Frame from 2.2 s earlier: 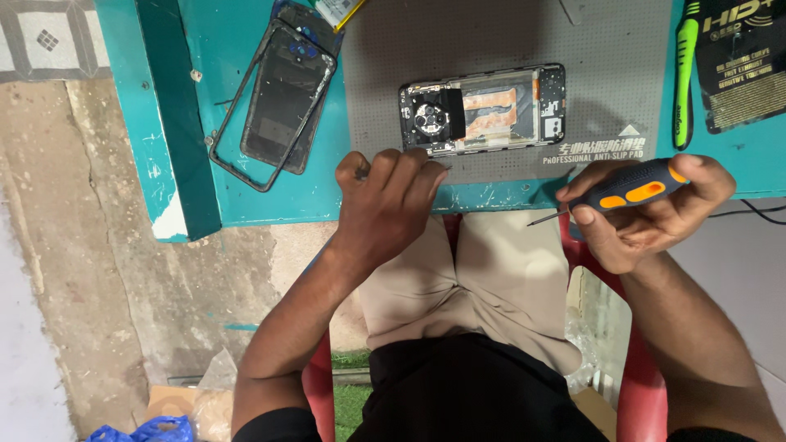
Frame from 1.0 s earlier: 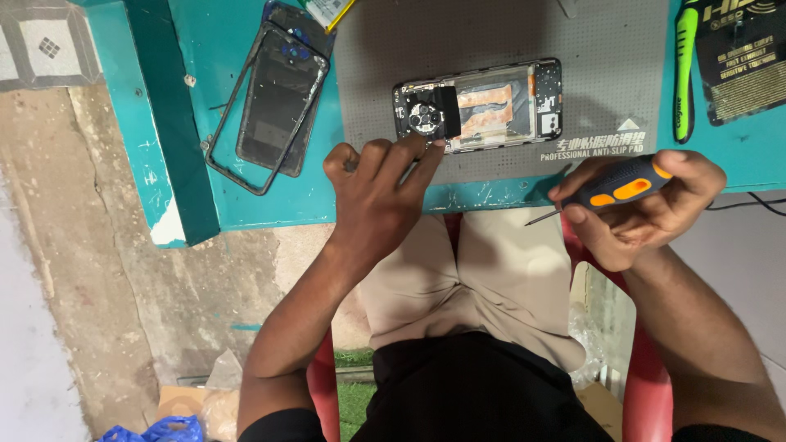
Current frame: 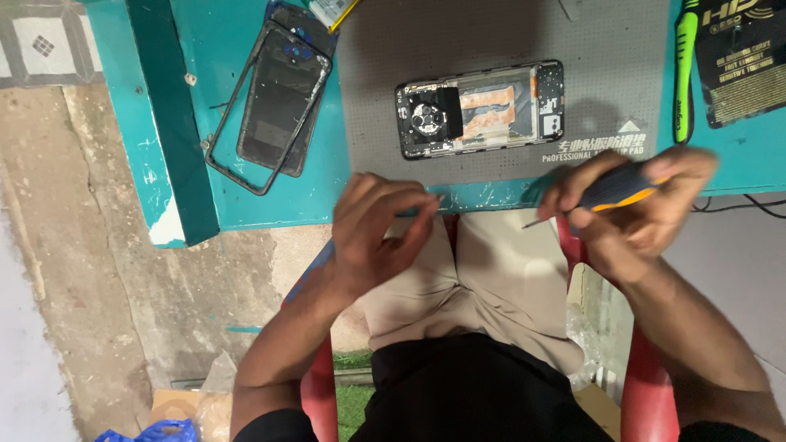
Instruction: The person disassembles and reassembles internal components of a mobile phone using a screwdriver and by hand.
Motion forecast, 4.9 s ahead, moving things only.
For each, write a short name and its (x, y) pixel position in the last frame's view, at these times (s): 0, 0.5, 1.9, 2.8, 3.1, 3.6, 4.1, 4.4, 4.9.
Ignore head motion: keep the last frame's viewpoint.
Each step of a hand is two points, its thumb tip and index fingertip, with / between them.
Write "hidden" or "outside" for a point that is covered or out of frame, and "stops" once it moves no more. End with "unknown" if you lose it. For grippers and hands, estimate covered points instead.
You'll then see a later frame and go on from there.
black and orange screwdriver: (614, 190) (526, 235) (477, 185) (473, 189) (479, 189) (484, 189) (496, 190) (499, 196) (499, 223)
tiny silver phone side button: hidden (471, 214) (439, 157) (438, 158) (440, 158) (441, 160) hidden hidden hidden
left hand: (433, 205)/(426, 196) (462, 227)/(454, 220) (410, 181)/(421, 154) (415, 182)/(418, 152) (412, 178)/(421, 152) (413, 179)/(420, 157) (414, 174)/(419, 156) (415, 174)/(416, 162) (423, 191)/(424, 179)
right hand: (579, 208)/(649, 169) (473, 223)/(482, 204) (476, 169)/(455, 156) (467, 167)/(455, 157) (467, 164)/(460, 161) (455, 173)/(464, 153) (465, 177)/(476, 167) (470, 182)/(472, 163) (464, 217)/(467, 193)

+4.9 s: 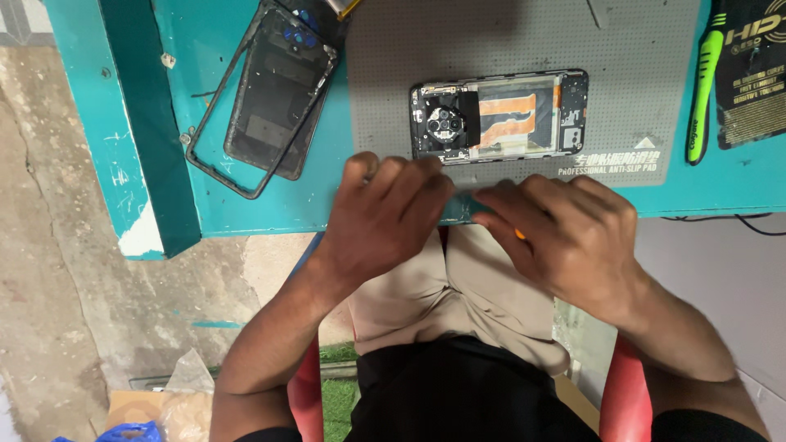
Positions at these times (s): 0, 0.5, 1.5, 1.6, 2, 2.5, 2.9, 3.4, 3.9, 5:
tiny silver phone side button: hidden hidden (470, 228) (468, 223) (463, 200) (461, 169) (456, 163) stops
left hand: (437, 193)/(441, 181) (439, 215)/(454, 196) (456, 248)/(453, 227) (450, 242)/(454, 218) (426, 215)/(443, 194) (427, 193)/(439, 161) (422, 183)/(436, 153) stops
right hand: (480, 223)/(486, 198) (481, 210)/(475, 201) (474, 243)/(483, 226) (480, 231)/(490, 219) (479, 204)/(480, 193) (483, 176)/(481, 167) (478, 172)/(473, 160) (477, 167)/(476, 162) (477, 167)/(480, 163) (483, 173)/(469, 165)

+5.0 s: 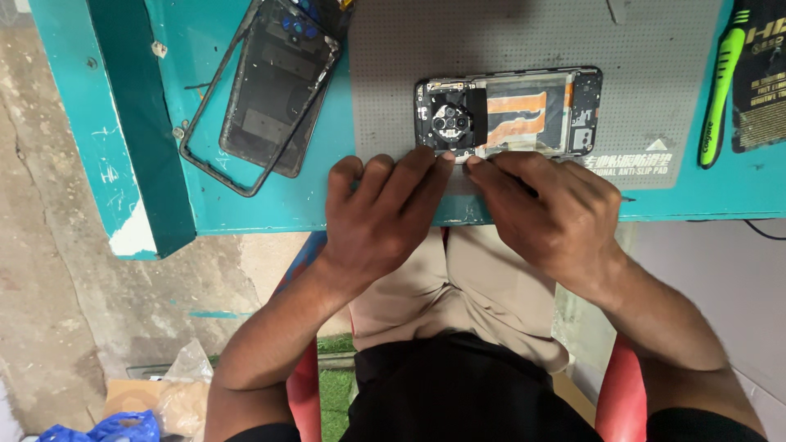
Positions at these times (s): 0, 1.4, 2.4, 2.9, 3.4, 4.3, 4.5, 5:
tiny silver phone side button: (461, 160) (465, 173) (470, 178) (468, 172) (470, 164) hidden hidden hidden
right hand: (487, 174)/(473, 165) (472, 190)/(486, 172) (486, 186)/(489, 176) (487, 177)/(492, 175) (489, 162)/(495, 162) (494, 169)/(479, 155) (497, 169)/(479, 154) (506, 174)/(484, 157)

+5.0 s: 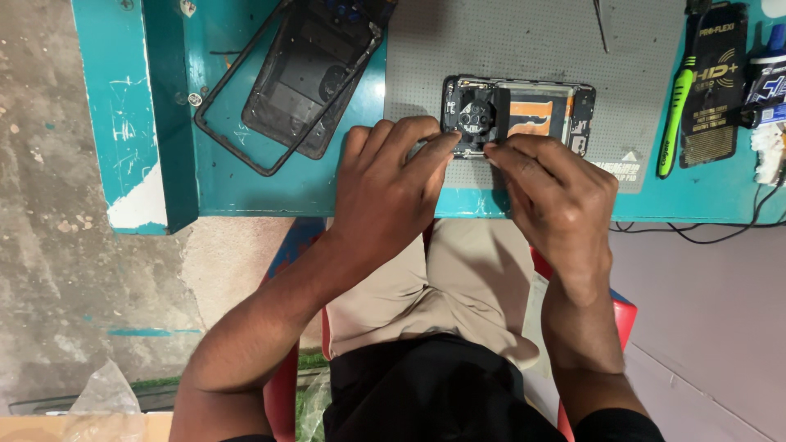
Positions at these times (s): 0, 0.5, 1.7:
left hand: (440, 160)/(451, 136) (440, 160)/(452, 136) (457, 179)/(455, 169)
right hand: (505, 167)/(494, 147) (493, 180)/(488, 163) (490, 177)/(501, 159)

